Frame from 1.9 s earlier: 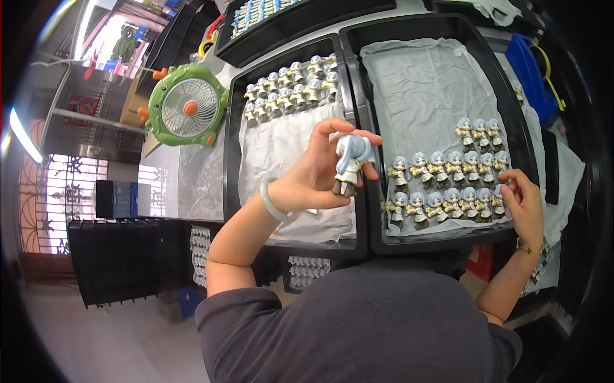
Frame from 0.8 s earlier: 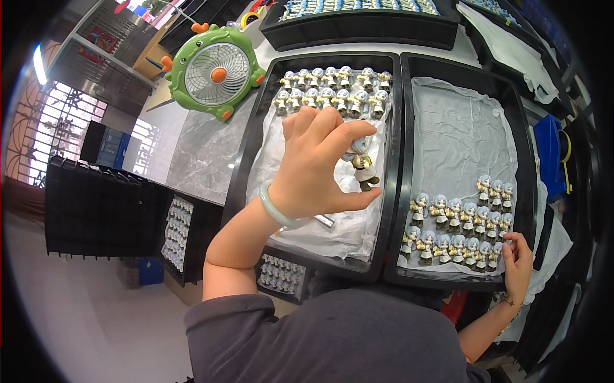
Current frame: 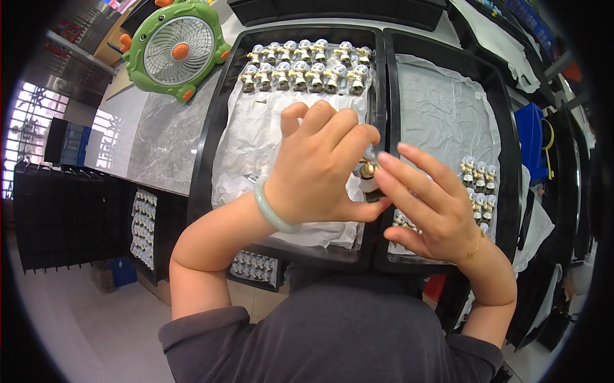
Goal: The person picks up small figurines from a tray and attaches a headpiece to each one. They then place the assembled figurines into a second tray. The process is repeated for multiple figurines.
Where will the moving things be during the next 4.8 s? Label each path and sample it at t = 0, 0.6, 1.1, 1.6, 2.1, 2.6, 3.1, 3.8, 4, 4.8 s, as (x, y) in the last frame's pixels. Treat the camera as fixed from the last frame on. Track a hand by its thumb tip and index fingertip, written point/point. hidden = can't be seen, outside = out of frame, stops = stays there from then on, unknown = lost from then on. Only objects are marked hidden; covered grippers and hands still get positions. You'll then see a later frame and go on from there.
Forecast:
blue-haired figurine: (369, 174) (370, 175) (275, 63) (241, 106) stops
blue-haired figurine: (468, 171) (468, 171) (468, 171) (468, 171) (468, 171) (457, 158) (406, 164) (371, 200) (371, 200) (377, 208)
left hand: (373, 191)/(367, 140) (375, 195)/(368, 140) (297, 84)/(268, 50) (234, 129)/(247, 96) (354, 124)/(380, 93) (457, 151)/(449, 138) (384, 202)/(410, 129) (359, 208)/(387, 162) (358, 207)/(388, 161) (363, 207)/(400, 180)
right hand: (385, 231)/(380, 178) (394, 211)/(395, 179) (396, 193)/(403, 185) (363, 240)/(363, 227) (342, 258)/(345, 230) (342, 250)/(345, 223) (347, 246)/(353, 223) (355, 245)/(355, 225) stops

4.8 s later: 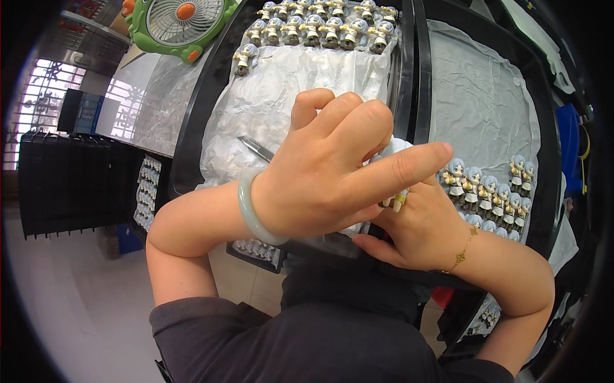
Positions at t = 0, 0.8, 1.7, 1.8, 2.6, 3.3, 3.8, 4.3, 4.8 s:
blue-haired figurine: (396, 187) (364, 137) hidden hidden hidden hidden hidden hidden hidden
blue-haired figurine: (517, 171) hidden (515, 169) (510, 167) (401, 90) (431, 178) (428, 203) (432, 210) (362, 26)
left hand: (377, 186)/(433, 149) (353, 161)/(373, 88) (495, 169)/(504, 150) (501, 168)/(505, 149) (395, 160)/(412, 40) (388, 184)/(447, 146) (388, 199)/(458, 176) (390, 205)/(460, 180) (356, 61)/(365, 6)
right hand: (364, 239)/(362, 209) (364, 163)/(368, 147) unknown

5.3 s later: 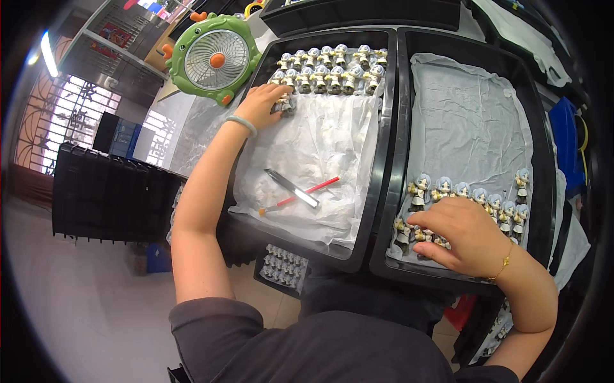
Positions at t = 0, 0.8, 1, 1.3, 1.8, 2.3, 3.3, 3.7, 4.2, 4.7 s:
blue-haired figurine: (522, 183) (522, 183) (521, 183) (493, 140) (395, 174) (401, 209) (407, 213) (409, 205) (413, 210) (412, 212)
left hand: (277, 115)/(288, 91) (485, 156)/(495, 140) (522, 179)/(519, 162) (495, 131)/(497, 118) (383, 211)/(413, 142) (377, 219)/(419, 170) (389, 217)/(429, 184) (397, 233)/(434, 176) (396, 245)/(436, 172) (396, 243)/(434, 174)
right hand: (419, 249)/(417, 224) (397, 264)/(409, 252) (403, 251)/(413, 240) (402, 253)/(411, 242) (419, 239)/(420, 227) (423, 243)/(414, 211) (427, 241)/(425, 217) (428, 251)/(424, 231) (426, 257)/(426, 237) (423, 253)/(426, 233)

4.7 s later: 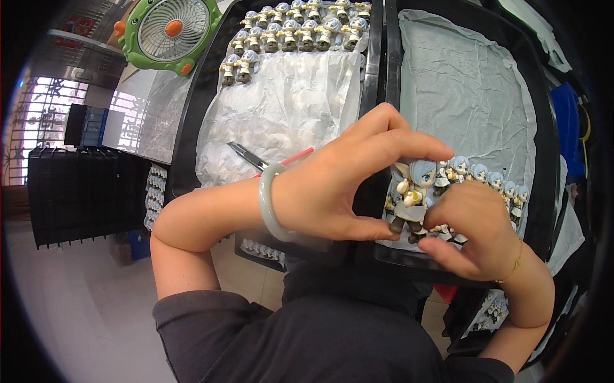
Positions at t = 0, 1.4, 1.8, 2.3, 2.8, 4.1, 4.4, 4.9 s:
blue-haired figurine: (442, 175) (442, 175) (436, 170) (402, 151) (411, 190) (424, 200) (425, 203) (418, 214)
left hand: (392, 234)/(446, 152) (426, 162)/(435, 144) (424, 155)/(433, 137) (374, 219)/(424, 91) (383, 208)/(429, 141) (411, 250)/(427, 158) (405, 245)/(436, 166) (402, 244)/(437, 175)

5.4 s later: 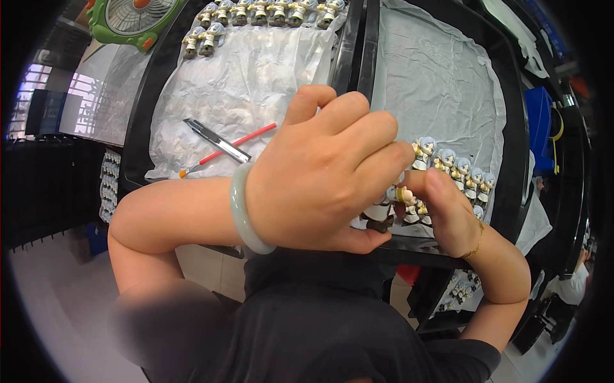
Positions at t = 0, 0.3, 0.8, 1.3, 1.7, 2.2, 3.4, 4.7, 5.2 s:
blue-haired figurine: (390, 203) (390, 205) (384, 199) hidden (574, 234) hidden hidden hidden hidden
blue-haired figurine: (397, 147) (397, 147) (397, 147) (397, 147) (397, 147) (370, 147) (394, 130) (395, 113) (224, 35)
left hand: (372, 222)/(405, 161) (370, 225)/(406, 161) (372, 223)/(403, 152) (335, 181)/(369, 99) (374, 160)/(419, 134) (370, 137)/(372, 126) (367, 209)/(408, 68) (366, 151)/(406, 60) (221, 53)/(227, 17)

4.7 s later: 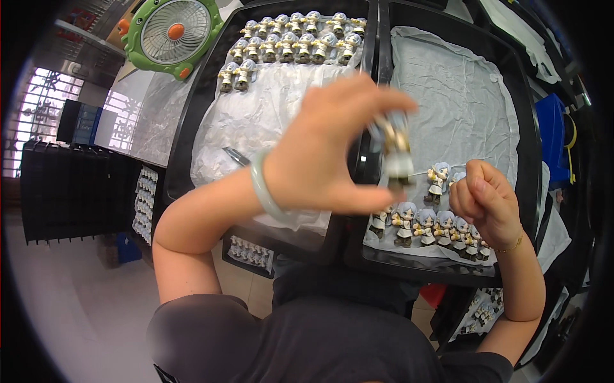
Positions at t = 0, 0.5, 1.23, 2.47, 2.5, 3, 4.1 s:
blue-haired figurine: (395, 148) (256, 71) (263, 72) stops
blue-haired figurine: (436, 181) (436, 181) (436, 191) (387, 161) (386, 162) (386, 165) (265, 51)
left hand: (378, 179)/(406, 100) (255, 87)/(258, 53) (436, 181)/(428, 162) (366, 191)/(399, 122) (365, 193)/(396, 123) (365, 189)/(398, 128) (270, 74)/(269, 34)
right hand: (477, 177)/(481, 198) (491, 163)/(486, 194) (501, 130)/(498, 169) (501, 154)/(492, 187) (500, 155)/(492, 187) unknown

